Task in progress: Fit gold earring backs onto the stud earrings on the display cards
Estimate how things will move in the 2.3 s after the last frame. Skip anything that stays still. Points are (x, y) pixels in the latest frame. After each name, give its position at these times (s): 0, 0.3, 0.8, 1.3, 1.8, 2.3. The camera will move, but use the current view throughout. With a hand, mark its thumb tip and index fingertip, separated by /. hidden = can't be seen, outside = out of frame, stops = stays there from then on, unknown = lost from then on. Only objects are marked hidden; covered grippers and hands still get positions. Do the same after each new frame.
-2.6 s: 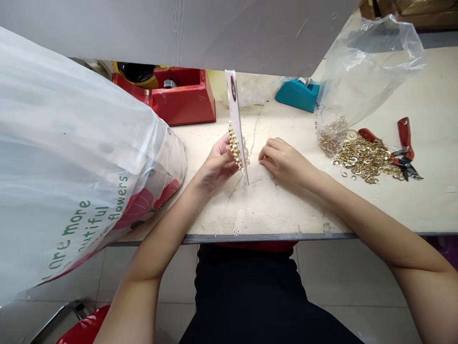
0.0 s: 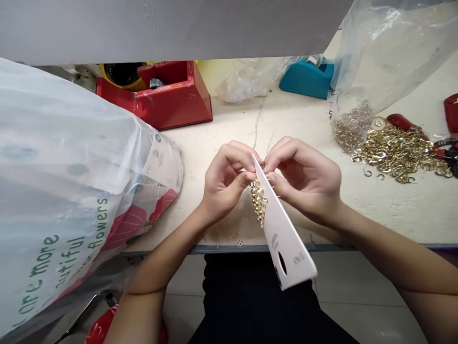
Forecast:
white earring display card: (278, 225) (289, 235) (287, 201) (269, 169) (276, 178) (279, 178)
left hand: (253, 169)/(257, 174) (253, 180)/(254, 188) (250, 173)/(241, 177) (247, 153)/(241, 155) (249, 171)/(241, 174) (262, 182)/(243, 178)
right hand: (262, 178)/(269, 179) (264, 189)/(269, 191) (293, 192)/(308, 200) (276, 169)/(279, 168) (278, 175)/(279, 178) (271, 180)/(278, 179)

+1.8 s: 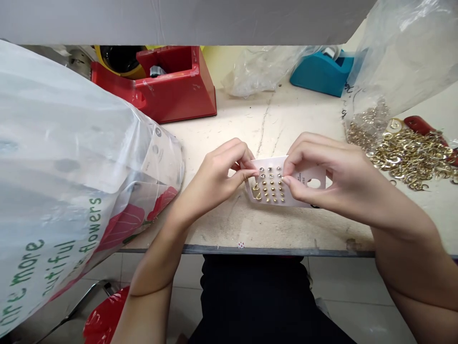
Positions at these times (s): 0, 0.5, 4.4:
white earring display card: (285, 181) (289, 181) (338, 267)
left hand: (255, 172)/(247, 174) (269, 184)/(249, 179) unknown
right hand: (288, 178)/(289, 181) (280, 183)/(289, 183) (282, 231)/(287, 224)

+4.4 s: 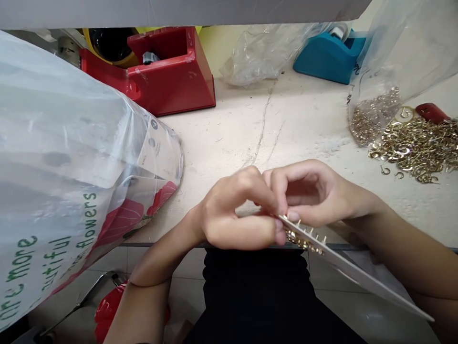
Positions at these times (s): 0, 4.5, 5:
white earring display card: (343, 263) (272, 205) (279, 200)
right hand: (283, 225)/(289, 219) (280, 161)/(282, 167) (278, 161)/(279, 161)

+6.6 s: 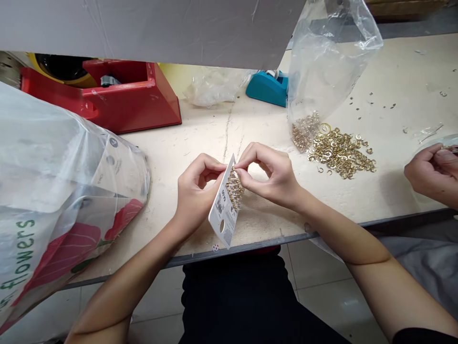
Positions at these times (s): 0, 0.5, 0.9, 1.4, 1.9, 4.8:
white earring display card: (226, 203) (230, 204) (232, 195) (239, 198) (240, 197) (240, 211)
left hand: (245, 180)/(227, 176) (243, 184)/(226, 183) (229, 172)/(226, 175) (231, 173)/(231, 176) (230, 174)/(232, 176) (238, 180)/(229, 179)
right hand: (235, 172)/(240, 175) (234, 175)/(244, 177) (231, 174)/(237, 169) (230, 181)/(238, 172) (230, 183)/(238, 173) (238, 175)/(238, 180)

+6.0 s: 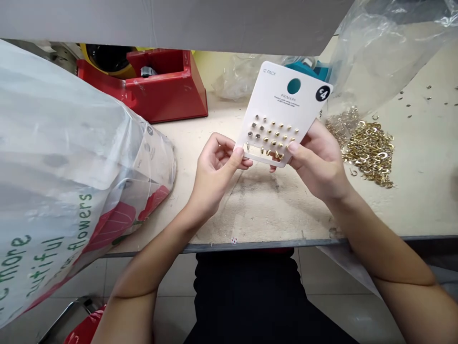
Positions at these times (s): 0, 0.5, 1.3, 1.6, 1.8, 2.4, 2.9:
white earring display card: (281, 115) (274, 122) hidden hidden hidden outside (322, 68)
small gold hoop earring: hidden hidden hidden hidden hidden (324, 154) (252, 151)
left hand: (248, 145)/(234, 152) (268, 158)/(254, 156) (350, 153)/(363, 154) (360, 142)/(363, 148) (351, 143)/(363, 150) (333, 157)/(317, 153) (258, 154)/(263, 147)

